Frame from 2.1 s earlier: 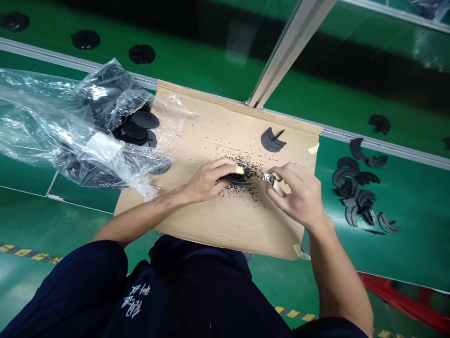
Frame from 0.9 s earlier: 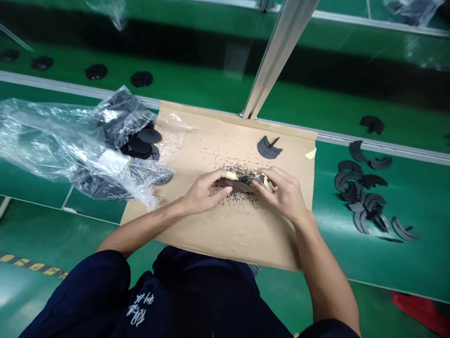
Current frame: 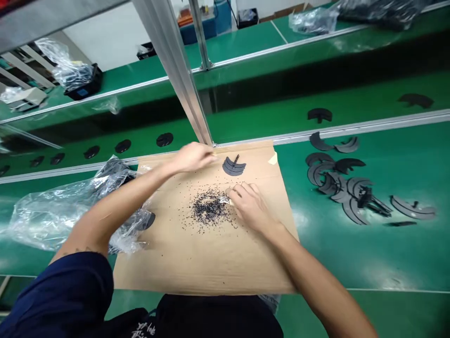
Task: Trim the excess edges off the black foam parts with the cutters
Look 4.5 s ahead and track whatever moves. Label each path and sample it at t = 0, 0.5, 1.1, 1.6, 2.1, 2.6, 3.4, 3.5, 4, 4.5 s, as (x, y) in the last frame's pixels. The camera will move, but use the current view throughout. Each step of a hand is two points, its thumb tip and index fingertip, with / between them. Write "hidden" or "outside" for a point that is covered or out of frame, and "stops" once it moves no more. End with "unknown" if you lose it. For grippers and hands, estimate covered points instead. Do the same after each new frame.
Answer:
yellow-handled cutters: (226, 200) (256, 180) (231, 185) (209, 185) (211, 195) (210, 200) (210, 206) stops
black foam crescent with stem: (233, 167) (235, 177) (229, 192) (213, 194) (209, 205) (208, 211) (204, 208) (203, 208) (217, 199) (212, 199)
black foam oval disc: hidden hidden hidden (146, 216) (167, 197) (193, 204) (189, 207) (187, 208) (203, 201) (196, 202)
left hand: (214, 155)/(208, 156) (228, 176)/(229, 173) (139, 201)/(139, 202) (140, 225)/(145, 212) (160, 198)/(166, 196) (189, 205)/(193, 194) (188, 207)/(192, 199) (187, 208)/(192, 199) (203, 203)/(203, 196) (202, 205)/(204, 195)
right hand: (230, 198)/(226, 194) (238, 179)/(237, 173) (212, 192)/(224, 184) (190, 193)/(207, 185) (193, 201)/(206, 196) (191, 205)/(204, 203) (190, 207)/(202, 205) (190, 208)/(202, 206) unknown

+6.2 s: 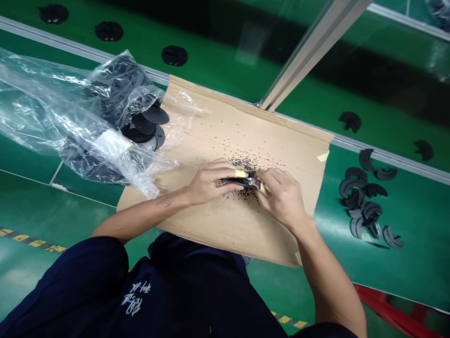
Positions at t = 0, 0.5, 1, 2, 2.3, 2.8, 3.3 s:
yellow-handled cutters: (259, 185) (258, 185) (265, 180) (282, 189) (276, 187) (267, 191) (266, 191)
black foam crescent with stem: (236, 181) (236, 183) (236, 180) (237, 181) (238, 184) (243, 189) (243, 192)
black foam oval disc: (233, 180) (234, 183) (233, 179) (236, 180) (237, 183) (241, 187) (241, 190)
right hand: (257, 183)/(252, 178) (263, 182)/(257, 184) (265, 180)/(261, 185) (264, 198)/(273, 173) (274, 188)/(269, 175) (269, 188)/(263, 179) (264, 187)/(262, 180)

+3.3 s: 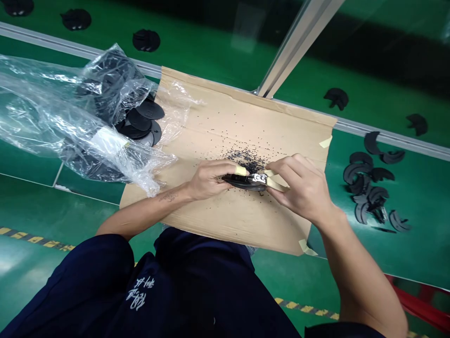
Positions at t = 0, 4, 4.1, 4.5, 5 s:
yellow-handled cutters: (266, 180) outside (361, 265) (275, 154) (278, 160)
black foam crescent with stem: (243, 182) (159, 33) stops
black foam oval disc: (241, 180) (159, 32) stops
black foam crescent with stem: hidden (251, 153) (244, 168) (249, 153) (252, 160)
left hand: (243, 181)/(247, 174) (241, 139)/(229, 138) (230, 155)/(222, 152) (171, 116)/(174, 114) (204, 124)/(195, 124)
right hand: (264, 177)/(262, 169) outside/(244, 312) (291, 247)/(279, 223) (254, 149)/(263, 150) (258, 155)/(263, 158)

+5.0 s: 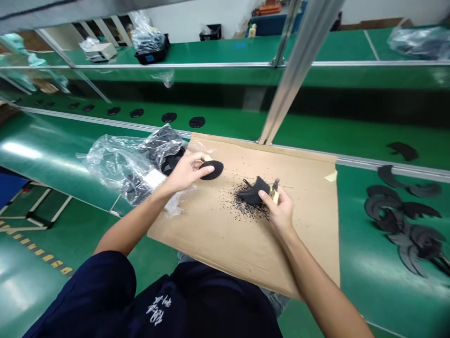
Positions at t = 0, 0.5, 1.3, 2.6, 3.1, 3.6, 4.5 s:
yellow-handled cutters: (275, 192) (267, 196) (263, 199) (265, 208) (262, 207) stops
black foam crescent with stem: (254, 192) (249, 197) (247, 199) (241, 199) (242, 203) (242, 201) (238, 211)
black foam oval disc: (211, 170) (244, 191) (244, 196) (239, 198) (240, 202) (239, 200) (241, 206)
left hand: (215, 165)/(210, 165) (245, 186)/(240, 185) (245, 193)/(246, 189) (248, 204)/(251, 192) (245, 205)/(250, 193) (246, 205)/(248, 194) (246, 209)/(245, 207)
right hand: (257, 188)/(264, 191) (252, 192)/(256, 194) (248, 196)/(251, 190) (249, 202)/(251, 202) (247, 202)/(248, 200) (245, 202)/(247, 201) (247, 207)/(246, 204)

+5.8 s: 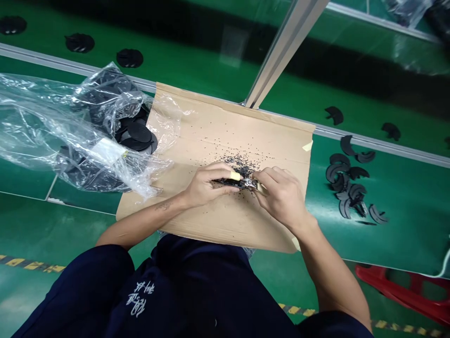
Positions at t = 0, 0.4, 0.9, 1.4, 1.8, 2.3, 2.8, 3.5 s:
yellow-handled cutters: (255, 185) (253, 183) (238, 196) (262, 188) (256, 186) (253, 187) (275, 187) (284, 201)
black foam crescent with stem: (231, 183) (228, 181) (236, 177) (233, 183) (234, 188) (232, 189) (221, 168) (189, 81)
black foam oval disc: (229, 181) (226, 180) (235, 175) (231, 180) (232, 185) (230, 186) (219, 166) (190, 79)
left hand: (241, 191)/(243, 178) (241, 190)/(241, 177) (228, 177)/(241, 175) (236, 184)/(240, 177) (234, 188)/(239, 179) (233, 191)/(236, 181) (223, 162)/(226, 164) (200, 100)/(194, 93)
right hand: (255, 181)/(250, 182) (255, 180)/(253, 189) (249, 186)/(244, 194) (260, 189)/(252, 173) (257, 187)/(253, 174) (259, 187)/(252, 175) (272, 191)/(268, 178) (283, 205)/(285, 191)

